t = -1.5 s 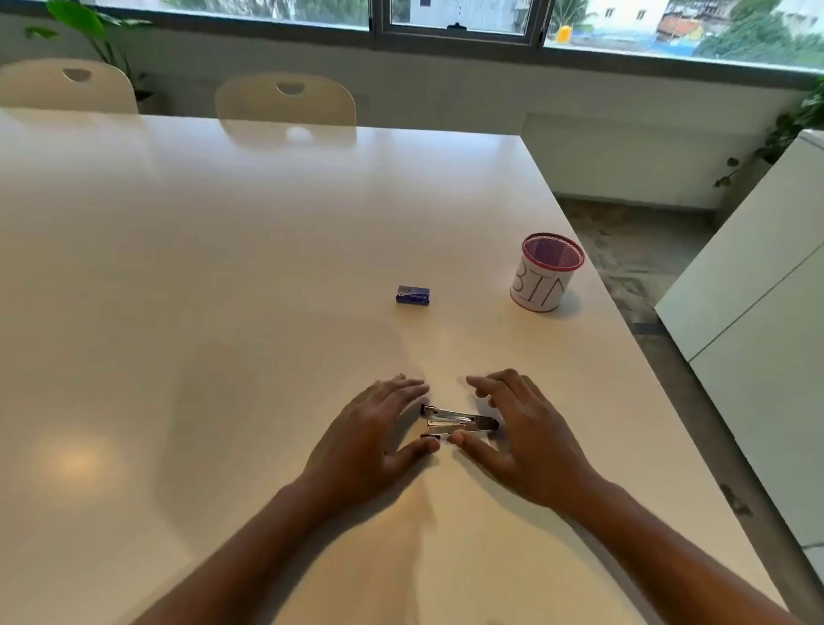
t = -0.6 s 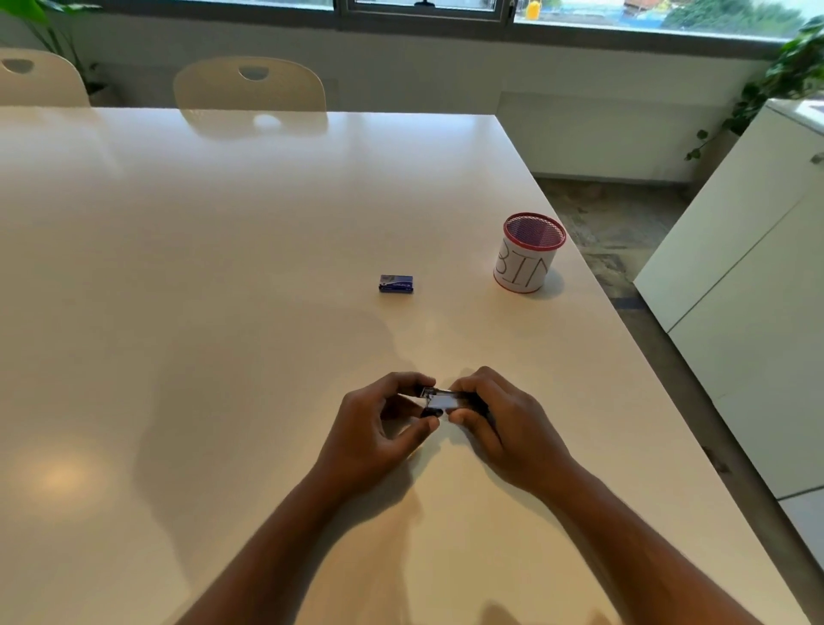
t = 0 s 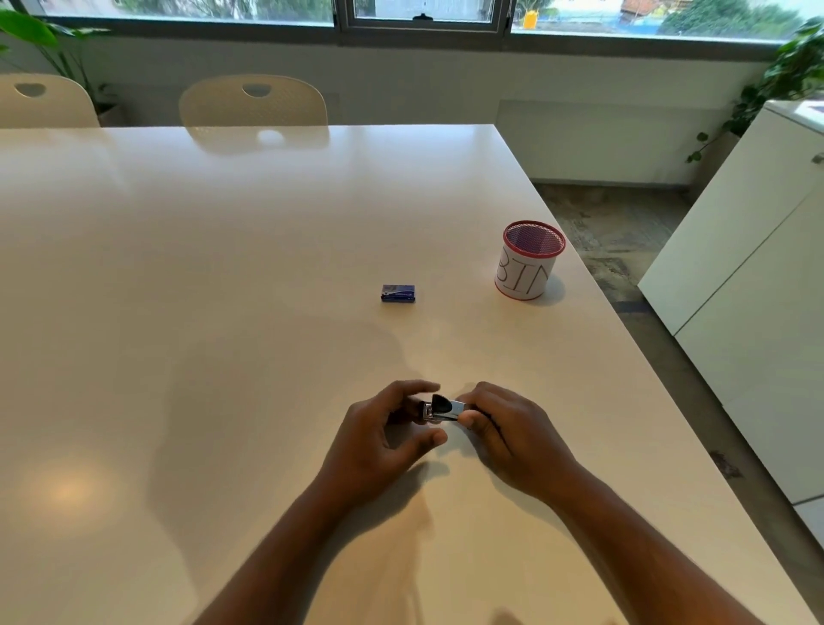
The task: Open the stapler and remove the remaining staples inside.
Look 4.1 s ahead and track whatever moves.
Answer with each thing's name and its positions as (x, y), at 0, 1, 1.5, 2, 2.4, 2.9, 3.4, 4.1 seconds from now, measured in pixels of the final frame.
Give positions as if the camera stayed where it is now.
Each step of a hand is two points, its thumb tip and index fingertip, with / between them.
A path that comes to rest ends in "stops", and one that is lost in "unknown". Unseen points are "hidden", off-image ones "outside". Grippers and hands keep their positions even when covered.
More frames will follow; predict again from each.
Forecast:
small metal stapler with black ends: (447, 408) (448, 421) (448, 420) (450, 416) (448, 419) (439, 417) (438, 407) (422, 398)
left hand: (444, 431)/(436, 386) (428, 437)/(439, 410) (431, 438)/(440, 405) (440, 436)/(438, 401) (444, 437)/(439, 405) (432, 420)/(432, 408) (433, 412)/(426, 401) (429, 408)/(419, 391)
right hand: (462, 404)/(454, 407) (450, 432)/(452, 413) (450, 430)/(454, 411) (451, 427)/(455, 408) (453, 424)/(453, 408) (456, 408)/(441, 404) (449, 419)/(436, 395) (431, 391)/(426, 379)

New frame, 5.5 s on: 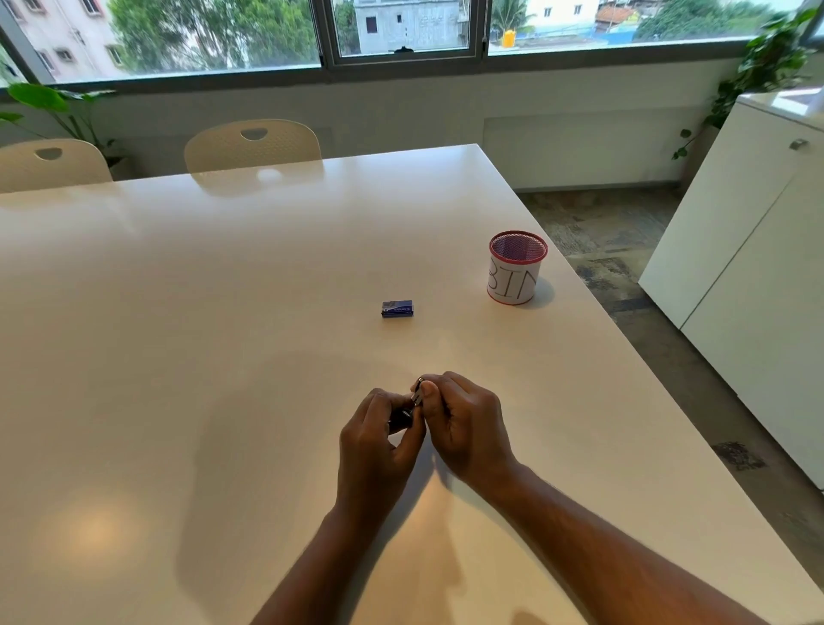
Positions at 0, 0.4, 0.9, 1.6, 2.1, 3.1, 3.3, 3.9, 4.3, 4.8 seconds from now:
small metal stapler with black ends: (409, 408) (424, 413) (438, 403) (426, 407) (429, 406) (441, 408) stops
left hand: (423, 415)/(410, 408) (411, 415)/(403, 414) (407, 426)/(405, 402) (372, 424)/(375, 408) (396, 425)/(395, 403) (405, 418)/(399, 410) (405, 420)/(397, 411) (404, 422)/(400, 409) stops
right hand: (426, 379)/(418, 382) (455, 361)/(444, 387) (502, 371)/(476, 384) (493, 392)/(481, 384) (451, 403)/(447, 388) (403, 409)/(411, 407) (409, 408)/(411, 408) (427, 401)/(421, 412) (420, 405)/(424, 407) (445, 395)/(453, 396)

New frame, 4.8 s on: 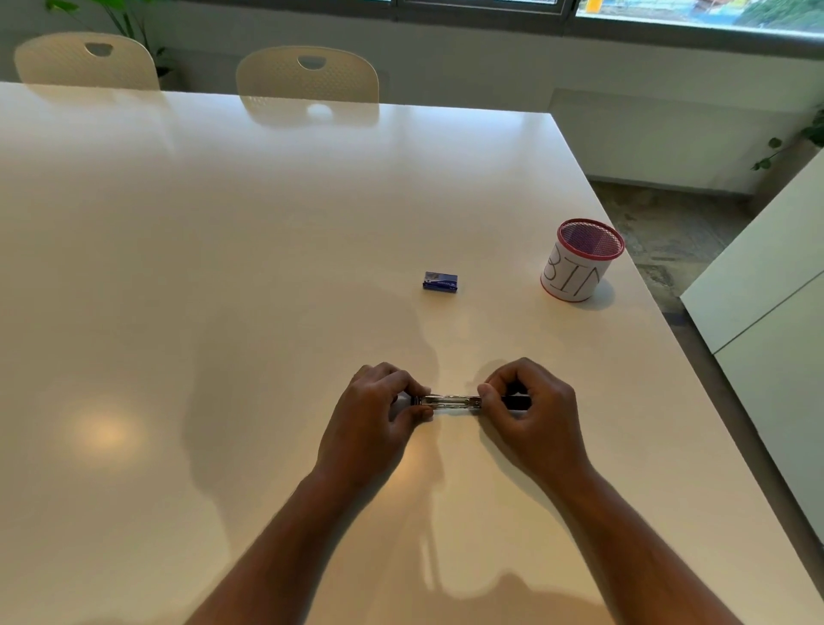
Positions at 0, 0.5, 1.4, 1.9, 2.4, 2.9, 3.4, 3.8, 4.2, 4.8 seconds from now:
small metal stapler with black ends: (476, 402) (476, 405) (473, 403) (472, 401) (472, 402) (470, 399) (470, 399) (470, 401) (472, 402) (474, 380)
right hand: (483, 387)/(492, 390) (455, 412)/(460, 398) (436, 430)/(427, 403) (457, 432)/(440, 402) (467, 429)/(451, 401) (476, 421)/(461, 396) (479, 415)/(478, 373) (474, 411)/(476, 375) (493, 401)/(485, 386) (488, 402)/(502, 391)

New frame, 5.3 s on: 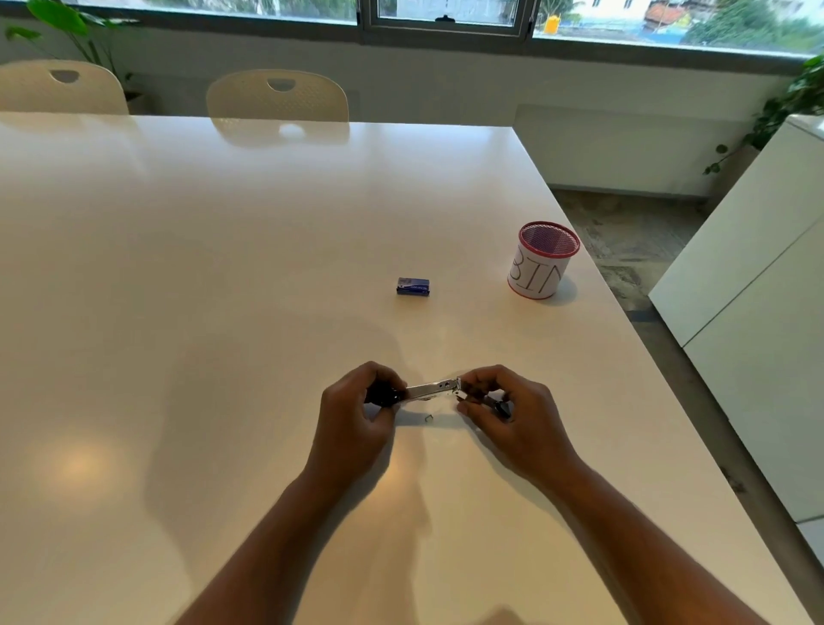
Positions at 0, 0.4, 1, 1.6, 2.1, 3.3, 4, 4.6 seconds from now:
small metal stapler with black ends: (445, 387) (446, 379) (437, 370) (440, 375) (441, 370) (318, 344) (327, 346) (327, 346)
small clump of staples: (429, 417) (429, 417) (429, 417) (429, 417) (429, 417) (429, 417) (429, 417) (446, 393)
left hand: (393, 405)/(404, 392) (401, 400)/(406, 385) (394, 379)/(397, 365) (394, 379)/(402, 361) (402, 383)/(399, 363) (273, 365)/(274, 349) (372, 409)/(338, 359) (425, 456)/(388, 367)
right hand: (460, 407)/(461, 382) (462, 399)/(461, 370) (459, 381)/(451, 361) (469, 364)/(459, 366) (459, 372)/(460, 359) (360, 334)/(351, 295) (456, 371)/(442, 364) (433, 428)/(426, 413)

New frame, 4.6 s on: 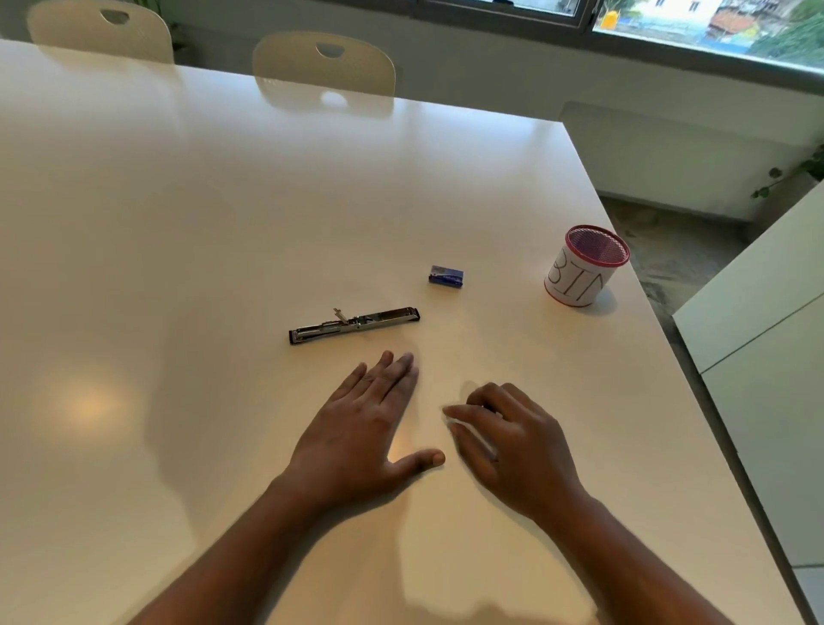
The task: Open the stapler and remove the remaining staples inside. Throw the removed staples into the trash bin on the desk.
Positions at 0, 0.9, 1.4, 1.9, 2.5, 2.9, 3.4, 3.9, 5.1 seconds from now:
small clump of staples: (470, 392) (500, 359) hidden hidden hidden hidden hidden hidden hidden
left hand: (445, 452)/(416, 356) (462, 439)/(434, 344) (462, 436)/(435, 345) (461, 435)/(435, 347) (461, 442)/(435, 351) (458, 447)/(432, 358) (428, 484)/(407, 390) (413, 512)/(396, 416) (416, 531)/(389, 436)
right hand: (455, 425)/(449, 409) (506, 371)/(502, 360) (599, 249)/(601, 243) (605, 236)/(593, 232) (517, 339)/(514, 331) (473, 427)/(470, 409) (455, 441)/(458, 432) (451, 497)/(465, 501) outside

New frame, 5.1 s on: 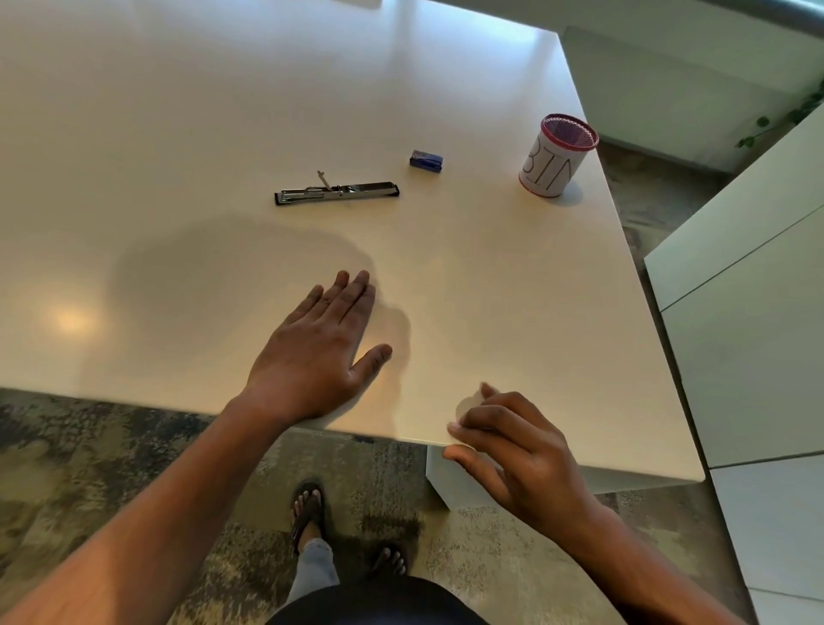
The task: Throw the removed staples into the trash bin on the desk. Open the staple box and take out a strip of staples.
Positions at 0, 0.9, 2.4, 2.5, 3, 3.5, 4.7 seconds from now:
small metal stapler with black ends: (337, 193) (337, 193) (337, 193) (337, 193) (337, 193) (337, 193) (378, 214)
left hand: (388, 340)/(368, 271) (387, 339)/(369, 271) (447, 267)/(435, 200) (446, 266)/(435, 199) (448, 266)/(436, 195) (427, 263)/(425, 213) (322, 224)/(325, 212)
right hand: (453, 443)/(456, 421) (469, 398)/(466, 404) (587, 112)/(588, 122) (584, 113)/(586, 123) (574, 113)/(581, 122) (478, 175)/(485, 174) (422, 220)/(416, 210)

